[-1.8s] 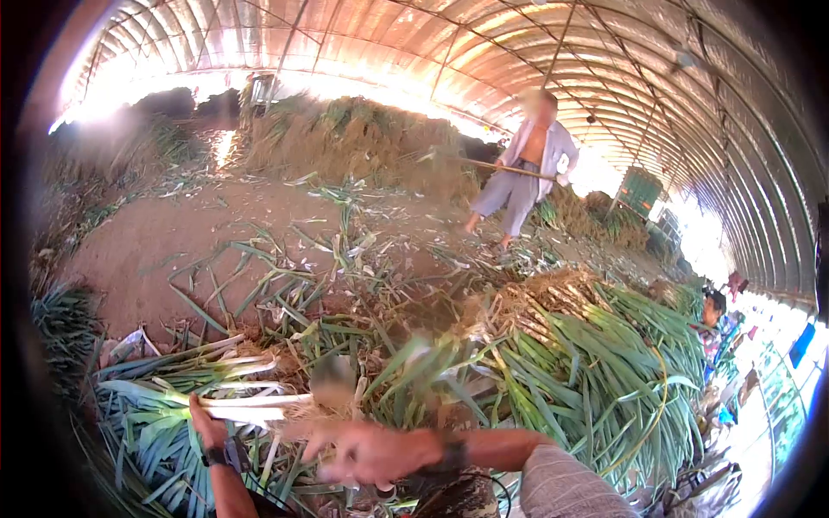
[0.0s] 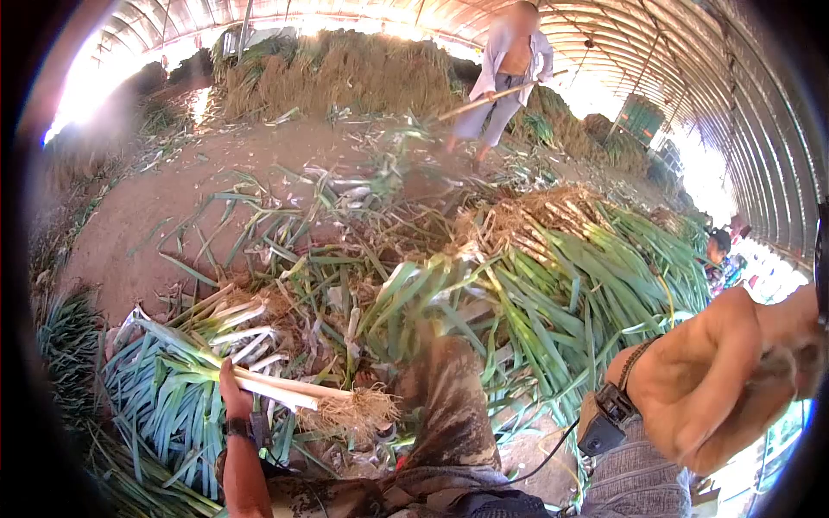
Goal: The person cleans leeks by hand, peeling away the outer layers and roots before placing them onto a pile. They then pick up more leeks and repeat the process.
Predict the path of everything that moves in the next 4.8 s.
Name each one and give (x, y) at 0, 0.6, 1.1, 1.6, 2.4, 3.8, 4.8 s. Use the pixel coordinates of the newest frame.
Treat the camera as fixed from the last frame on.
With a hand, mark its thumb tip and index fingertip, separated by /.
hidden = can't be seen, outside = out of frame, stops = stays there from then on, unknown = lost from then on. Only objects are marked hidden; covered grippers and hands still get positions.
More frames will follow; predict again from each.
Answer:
bunch of leeks with bushy roots: (233, 378) (234, 376) (225, 371) (214, 383) (216, 370) (214, 369) (287, 330)
left hand: (226, 358)/(230, 357) (225, 357)/(233, 356) (220, 354)/(226, 349) (215, 363)/(216, 364) (203, 349)/(215, 341) (219, 357)/(226, 357) (254, 342)/(221, 322)

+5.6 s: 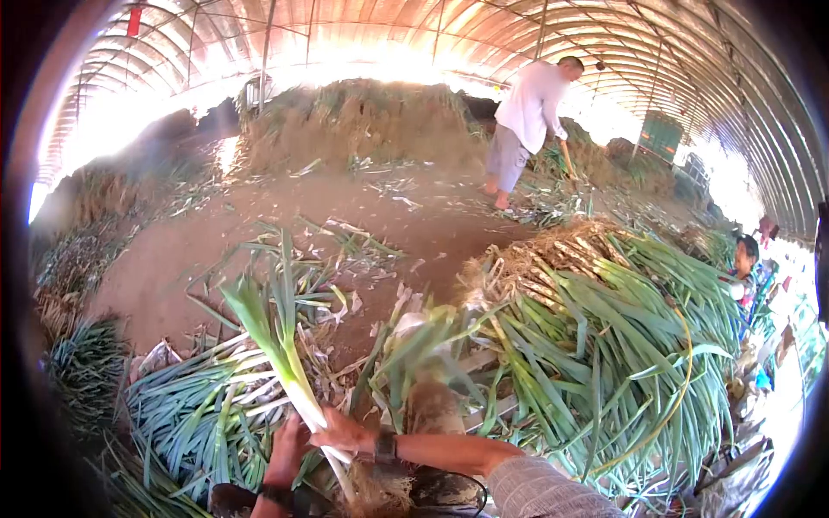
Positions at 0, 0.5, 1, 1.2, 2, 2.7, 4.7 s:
bunch of leeks with bushy roots: (298, 388) (289, 414) (296, 402) (293, 386) (275, 359) (265, 392) hidden
left hand: (296, 414)/(311, 419) (294, 404)/(304, 407) (303, 399)/(317, 399) (293, 381)/(301, 380) (285, 341)/(295, 346) (278, 399)/(291, 396) unknown
right hand: (312, 437)/(306, 419) (375, 423)/(365, 422) (352, 428)/(342, 420) (410, 421)/(401, 415) (451, 374)/(445, 361) (312, 432)/(311, 404) (250, 464)/(238, 447)

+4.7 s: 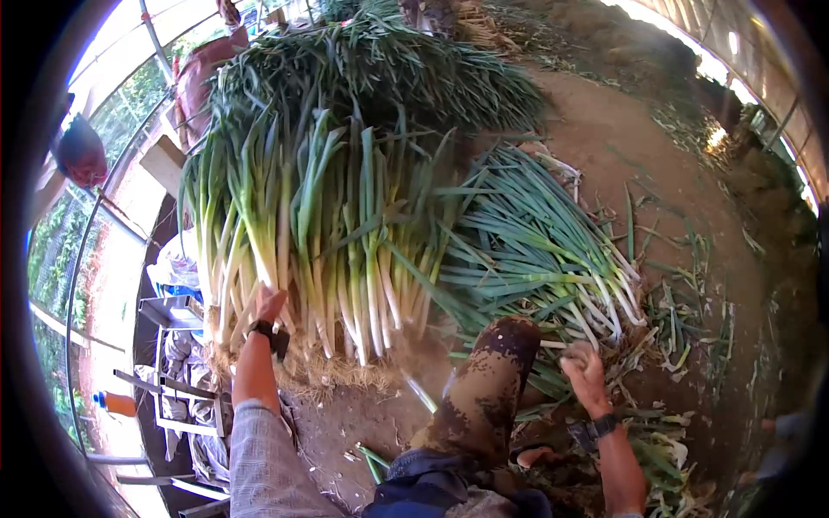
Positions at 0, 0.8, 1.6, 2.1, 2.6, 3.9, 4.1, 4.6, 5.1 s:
bunch of leeks with bushy roots: (267, 253) (285, 240) hidden hidden hidden hidden hidden hidden hidden
small bunch of long leeks: hidden hidden hidden (585, 263) (585, 263) (651, 272) (689, 314) (773, 289) (609, 294)
left hand: (286, 283)/(274, 277) (329, 236)/(315, 227) (393, 337)/(396, 341) (644, 299)/(641, 284) (626, 366)/(620, 361) (603, 394)/(608, 382) (602, 400)/(602, 390) (658, 403)/(653, 398) (598, 308)/(594, 314)
right hand: (563, 360)/(573, 337) (564, 409)/(567, 403) (575, 391)/(576, 388) (596, 405)/(601, 401) (625, 304)/(637, 290) (727, 315)/(719, 291) (762, 338)/(760, 319) unknown

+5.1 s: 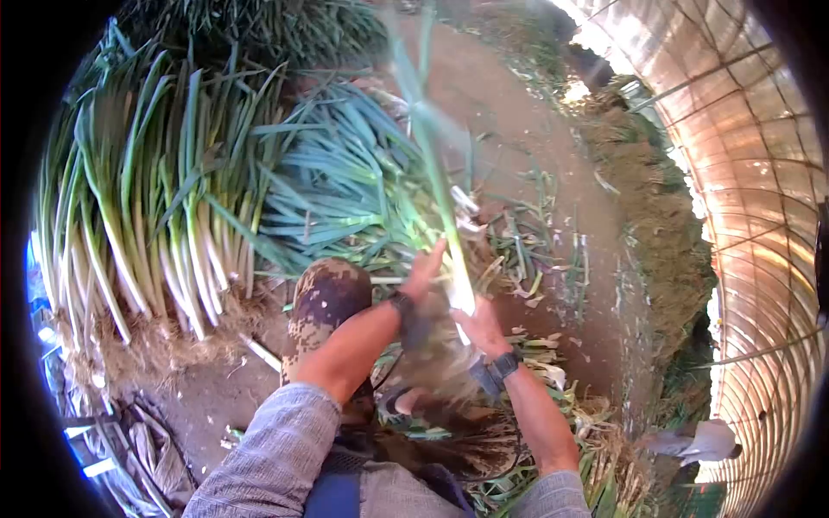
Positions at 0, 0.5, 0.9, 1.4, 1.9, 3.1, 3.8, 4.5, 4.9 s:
small bunch of long leeks: (443, 220) (420, 242) (417, 244) (436, 254) (430, 251) (435, 243) (458, 264) (437, 236) (493, 259)
left hand: (433, 236)/(429, 243) (441, 244)/(440, 250) (436, 244)/(428, 252) (446, 252)/(449, 250) (447, 251)/(445, 245) (449, 228)/(458, 233) (464, 276)/(459, 281) (450, 243)/(453, 242) (483, 303)/(479, 289)
right hand: (452, 307)/(456, 297) (456, 325)/(466, 303) (448, 311)/(450, 303) (533, 348)/(535, 333) (501, 323)/(496, 321) (505, 335)/(501, 316) (511, 335)/(515, 318) (554, 378)/(562, 365) (486, 312)/(485, 310)

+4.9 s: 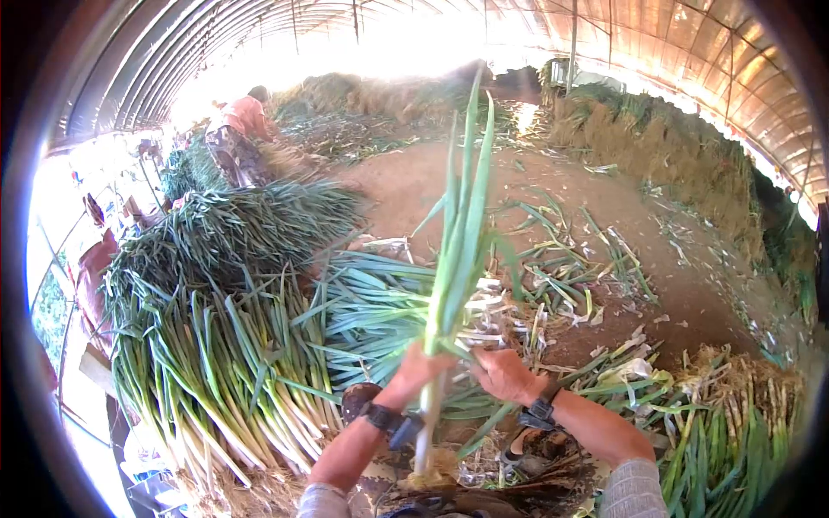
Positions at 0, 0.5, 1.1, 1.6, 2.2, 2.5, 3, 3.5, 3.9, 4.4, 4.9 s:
small bunch of long leeks: (443, 324) (377, 328) (176, 386) (180, 388) hidden hidden hidden hidden hidden hidden hidden
bunch of thick leeks: hidden hidden hidden (406, 315) (406, 315) (420, 327) (417, 338) (405, 332) (384, 293) (460, 164) (452, 296)
single long leek: hidden hidden hidden hidden hidden hidden (297, 325) (321, 371) (242, 394) hidden hidden
left hand: (454, 357)/(453, 349) (395, 340)/(396, 332) (188, 389)/(167, 387) (199, 412)/(184, 401) (358, 383)/(351, 369) (367, 377)/(358, 365) (369, 382)/(361, 369) (316, 425)/(307, 425) (257, 419)/(255, 428) (404, 297)/(419, 300) (467, 287)/(477, 288)
right hand: (472, 362)/(475, 361) (545, 379)/(557, 360) (509, 421)/(518, 409) (478, 379)/(485, 372) (450, 312)/(448, 288) (451, 333)/(456, 323) (447, 364)/(451, 343) (452, 347)/(453, 332) (456, 278)/(450, 263) (582, 163)/(576, 147) (510, 348)/(517, 316)

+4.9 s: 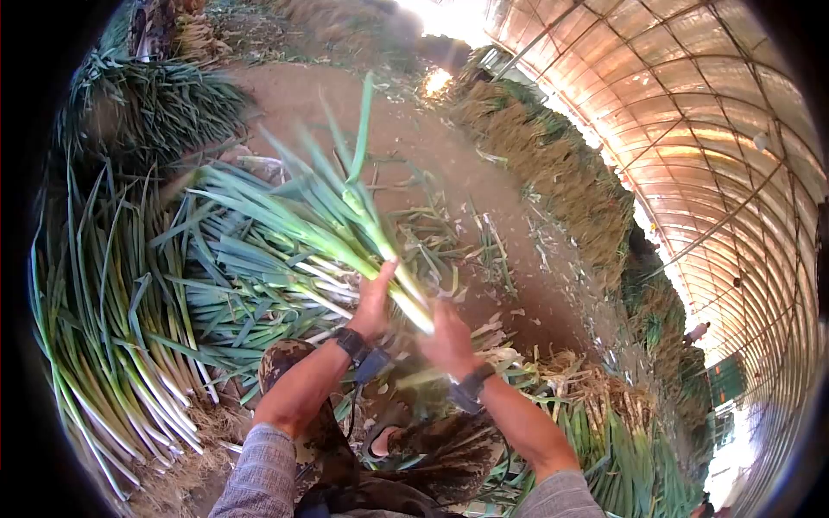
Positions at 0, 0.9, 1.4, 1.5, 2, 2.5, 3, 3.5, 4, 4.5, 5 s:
bunch of thick leeks: (373, 259) (353, 251) (347, 258) (344, 253) (332, 258) (294, 257) (325, 251) (348, 256) (317, 247) (323, 250) (325, 274)
left hand: (395, 254)/(395, 253) (348, 218)/(355, 218) (344, 223)/(342, 229) (342, 224)/(341, 233) (327, 226)/(334, 231) (290, 228)/(290, 235) (323, 226)/(334, 226) (333, 228)/(342, 227) (325, 225)/(334, 227) (332, 239)/(333, 235) (332, 258)/(332, 258)
right hand: (422, 328)/(434, 295) (540, 368)/(544, 360) (445, 328)/(450, 314) (431, 333)/(439, 331) (499, 365)/(498, 340) (528, 370)/(540, 352) (411, 341)/(403, 330) (463, 321)/(449, 301) (513, 339)/(507, 341) (389, 406)/(401, 404) (454, 354)/(446, 338)

